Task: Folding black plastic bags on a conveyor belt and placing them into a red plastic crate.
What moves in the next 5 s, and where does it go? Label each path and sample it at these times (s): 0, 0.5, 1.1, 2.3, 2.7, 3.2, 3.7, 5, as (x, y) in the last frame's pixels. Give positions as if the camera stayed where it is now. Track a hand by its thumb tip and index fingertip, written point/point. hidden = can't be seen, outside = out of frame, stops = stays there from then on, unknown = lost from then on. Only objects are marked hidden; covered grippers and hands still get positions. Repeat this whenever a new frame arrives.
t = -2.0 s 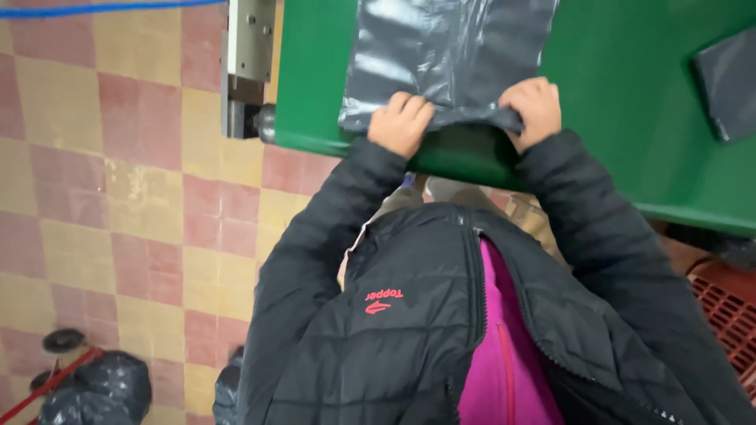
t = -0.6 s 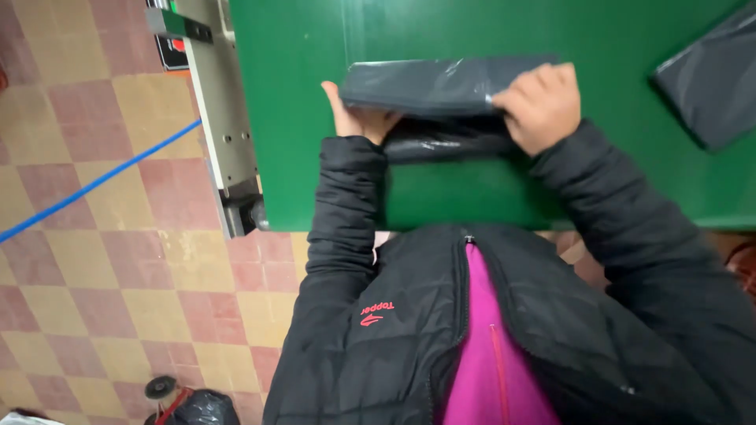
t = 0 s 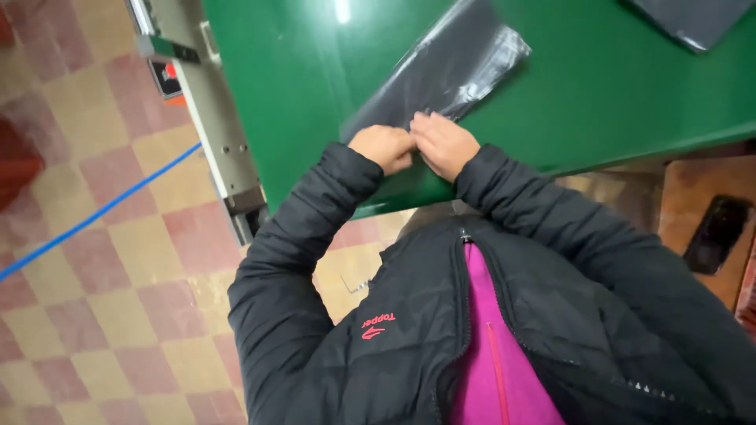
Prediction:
black plastic bag: (437, 77) (398, 71) (445, 150) outside outside (448, 66) (447, 21) (587, 19)
black plastic bag: (697, 18) (703, 69) (707, 107) (583, 3) outside outside outside (620, 28)
left hand: (401, 147)/(402, 141) (377, 75)/(358, 74) (427, 126)/(398, 121) outside outside (417, 117)/(419, 112) (422, 69)/(410, 59) outside
right hand: (429, 150)/(415, 130) (464, 88)/(465, 88) (679, 144)/(684, 129) (599, 37)/(616, 19) outside (491, 95)/(475, 85) (487, 57)/(489, 54) outside

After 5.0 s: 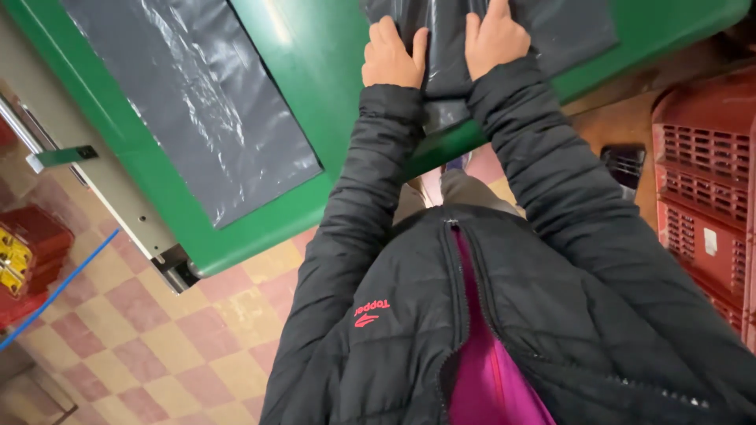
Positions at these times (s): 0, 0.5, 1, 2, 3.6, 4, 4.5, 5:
black plastic bag: (445, 45) (471, 62) outside hidden hidden hidden hidden hidden
black plastic bag: (446, 59) (525, 75) outside hidden hidden hidden hidden hidden
black plastic bag: (561, 29) (561, 29) (561, 29) (459, 4) (501, 32) (477, 54) (485, 45) (482, 78)
left hand: (423, 28)/(389, 23) (464, 74)/(450, 52) outside (487, 157)/(471, 114) (449, 19)/outside (345, 63)/(405, 33) (436, 118)/(435, 114) (432, 80)/(437, 94)
right hand: (471, 13)/outside (490, 75)/(502, 14) unknown

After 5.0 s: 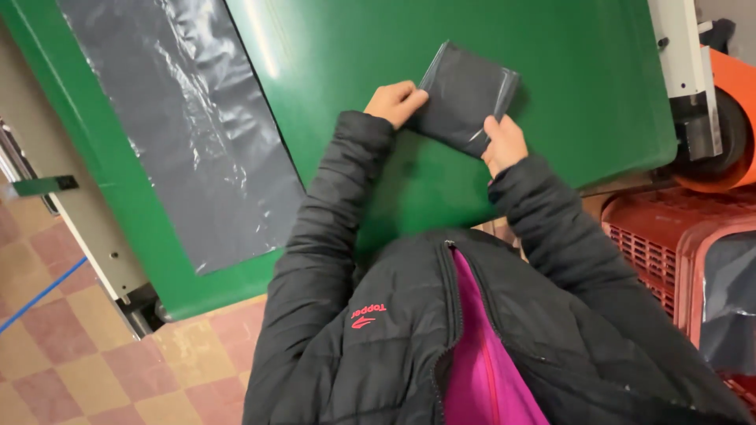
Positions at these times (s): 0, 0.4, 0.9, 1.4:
black plastic bag: (465, 99) (452, 108) outside hidden
black plastic bag: (183, 118) (183, 118) (183, 118) (377, 129)
left hand: (419, 92)/(419, 107) (424, 91)/(412, 87) (424, 188)/(415, 172) (304, 184)/(291, 181)
right hand: (488, 117)/(480, 108) (460, 109)/(510, 56) outside (586, 293)/(607, 278)

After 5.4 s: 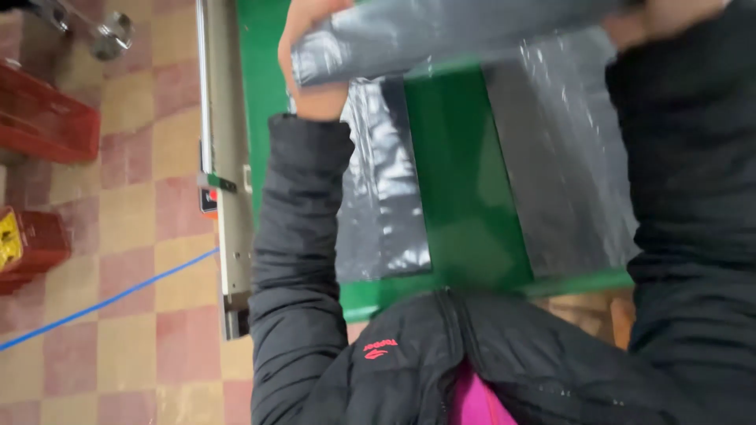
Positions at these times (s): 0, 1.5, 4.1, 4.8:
black plastic bag: (455, 29) (412, 150) (464, 78) (492, 90)
left hand: (350, 36)/(341, 21) (471, 201)/(444, 170) unknown
right hand: (669, 34)/(647, 20) (482, 162)/(491, 131) (534, 148)/(527, 130) unknown

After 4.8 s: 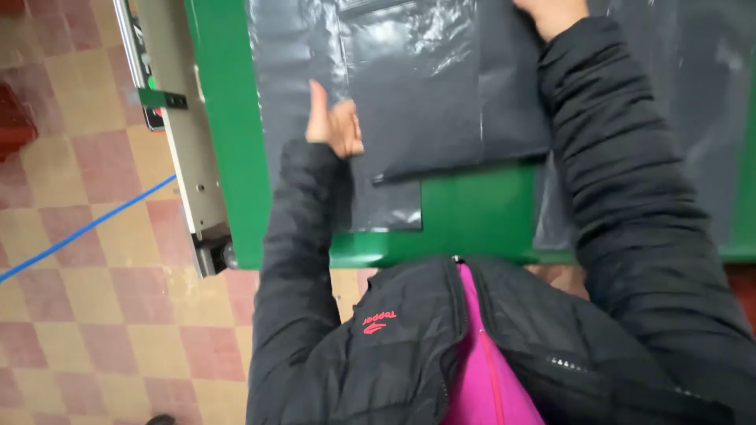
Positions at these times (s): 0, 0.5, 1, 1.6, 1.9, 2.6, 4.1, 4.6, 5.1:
black plastic bag: (413, 95) (440, 108) (441, 96) (455, 87) (446, 102) (453, 104) (468, 20) stops
black plastic bag: (295, 83) (295, 83) (295, 83) (295, 83) (295, 83) (295, 83) (302, 66) (361, 73) (342, 19)
left hand: (316, 86)/(379, 96) (380, 180)/(363, 169) (353, 84)/(400, 69) (425, 98)/(403, 59) (424, 158)/(401, 107) (409, 96)/(402, 116) (283, 168)/(276, 159) (306, 59)/(296, 52) (304, 40)/(278, 14)

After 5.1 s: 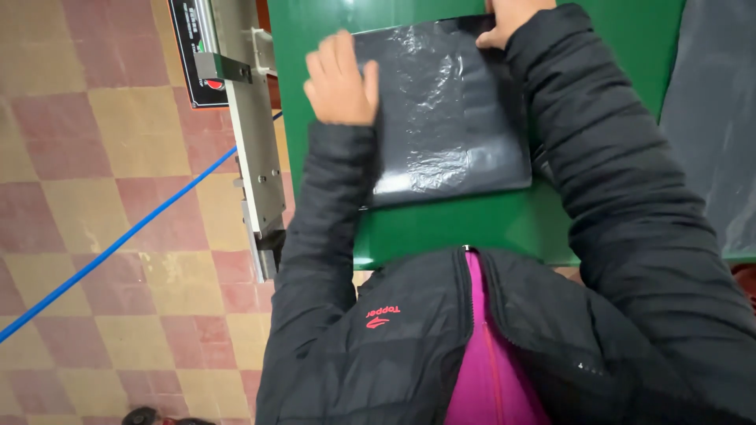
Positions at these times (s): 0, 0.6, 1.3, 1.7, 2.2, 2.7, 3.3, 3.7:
black plastic bag: (624, 189) (624, 189) (624, 189) (624, 189) (624, 189) (618, 133) (583, 113) (515, 155)
black plastic bag: (439, 112) (479, 117) (476, 146) (453, 143) (448, 147) (567, 103) (554, 97) (478, 134)
black plastic bag: (715, 118) (715, 118) (715, 118) (715, 118) (715, 118) (715, 118) (715, 118) (637, 109)
left hand: (371, 61)/(344, 32) (333, 79)/(388, 65) (439, 202)/(432, 195) (406, 138)/(392, 138) (415, 139)/(400, 128) (541, 50)/(523, 42) (534, 60)/(502, 50) (501, 120)/(491, 99)
right hand: (478, 39)/(494, 10) (537, 141)/(531, 134) (441, 201)/(428, 193) (471, 156)/(458, 139) (452, 169)/(444, 148) (605, 76)/(653, 58) (596, 86)/(624, 81) outside

